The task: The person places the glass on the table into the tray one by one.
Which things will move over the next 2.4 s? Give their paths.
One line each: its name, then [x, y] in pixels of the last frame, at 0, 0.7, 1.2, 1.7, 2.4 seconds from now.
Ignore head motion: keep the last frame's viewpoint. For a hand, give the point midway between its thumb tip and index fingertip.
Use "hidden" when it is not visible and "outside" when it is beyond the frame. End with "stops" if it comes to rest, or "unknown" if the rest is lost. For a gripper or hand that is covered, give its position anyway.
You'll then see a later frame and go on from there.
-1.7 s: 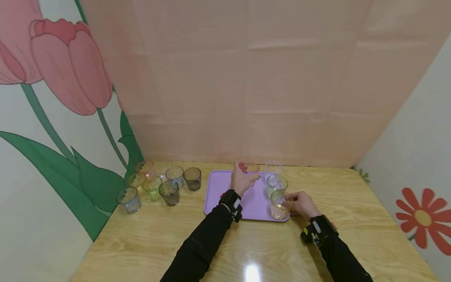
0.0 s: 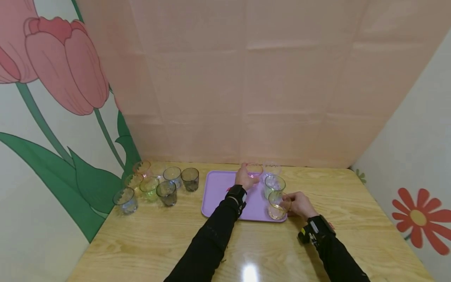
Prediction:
left hand: [265, 172] [265, 172] [263, 172] [260, 171] [252, 173]

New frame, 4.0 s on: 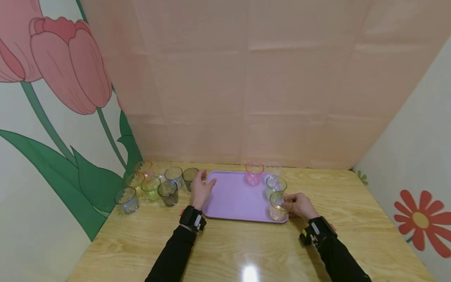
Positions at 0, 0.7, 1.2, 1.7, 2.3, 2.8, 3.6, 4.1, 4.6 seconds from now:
dark gray glass: [190, 178] [192, 178] [194, 177] [196, 176] [199, 175] [205, 174] [220, 179] [229, 178] [240, 181]
left hand: [222, 174] [209, 173] [209, 172] [208, 171] [210, 172] [217, 171] [234, 176] [244, 175] [256, 180]

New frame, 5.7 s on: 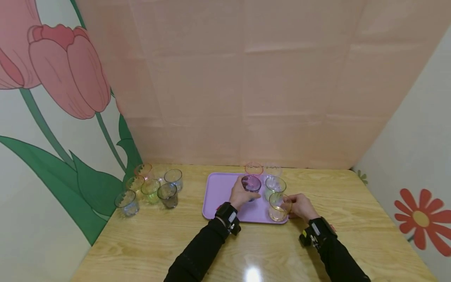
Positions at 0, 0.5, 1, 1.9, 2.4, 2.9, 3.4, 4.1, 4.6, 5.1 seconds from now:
left hand: [266, 187] [268, 188] [267, 188] [267, 189] [260, 188] [250, 181] [238, 178] [215, 176] [197, 177] [184, 180]

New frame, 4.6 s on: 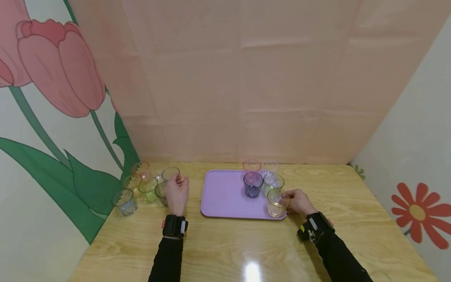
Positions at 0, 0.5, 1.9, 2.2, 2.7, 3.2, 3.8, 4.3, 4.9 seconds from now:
blue glass: [125, 202] [125, 202] [125, 199] [125, 199] [124, 199] [123, 193] [135, 185] [153, 179] [182, 177]
left hand: [195, 175] [182, 178] [133, 196] [132, 198] [133, 198] [136, 190] [149, 179] [168, 173] [196, 171]

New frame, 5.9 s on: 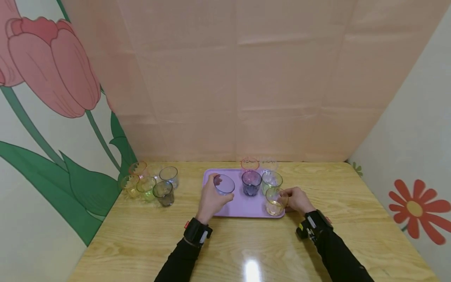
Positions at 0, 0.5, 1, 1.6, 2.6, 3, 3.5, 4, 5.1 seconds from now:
blue glass: [225, 187] [236, 192] [246, 196] [254, 199] stops
left hand: [238, 184] [250, 191] [260, 197] [266, 200] [266, 200] [266, 199] [263, 200] [248, 196] [208, 179]

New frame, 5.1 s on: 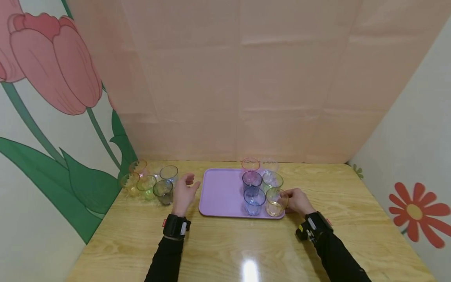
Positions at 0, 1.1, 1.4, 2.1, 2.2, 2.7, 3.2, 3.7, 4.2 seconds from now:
dark gray glass: [163, 192] [165, 191] [165, 191] [169, 192] [169, 192] [171, 191] [183, 182] [189, 182] [197, 180]
left hand: [209, 179] [177, 183] [176, 185] [180, 189] [181, 189] [183, 188] [195, 178] [205, 176] [212, 176]

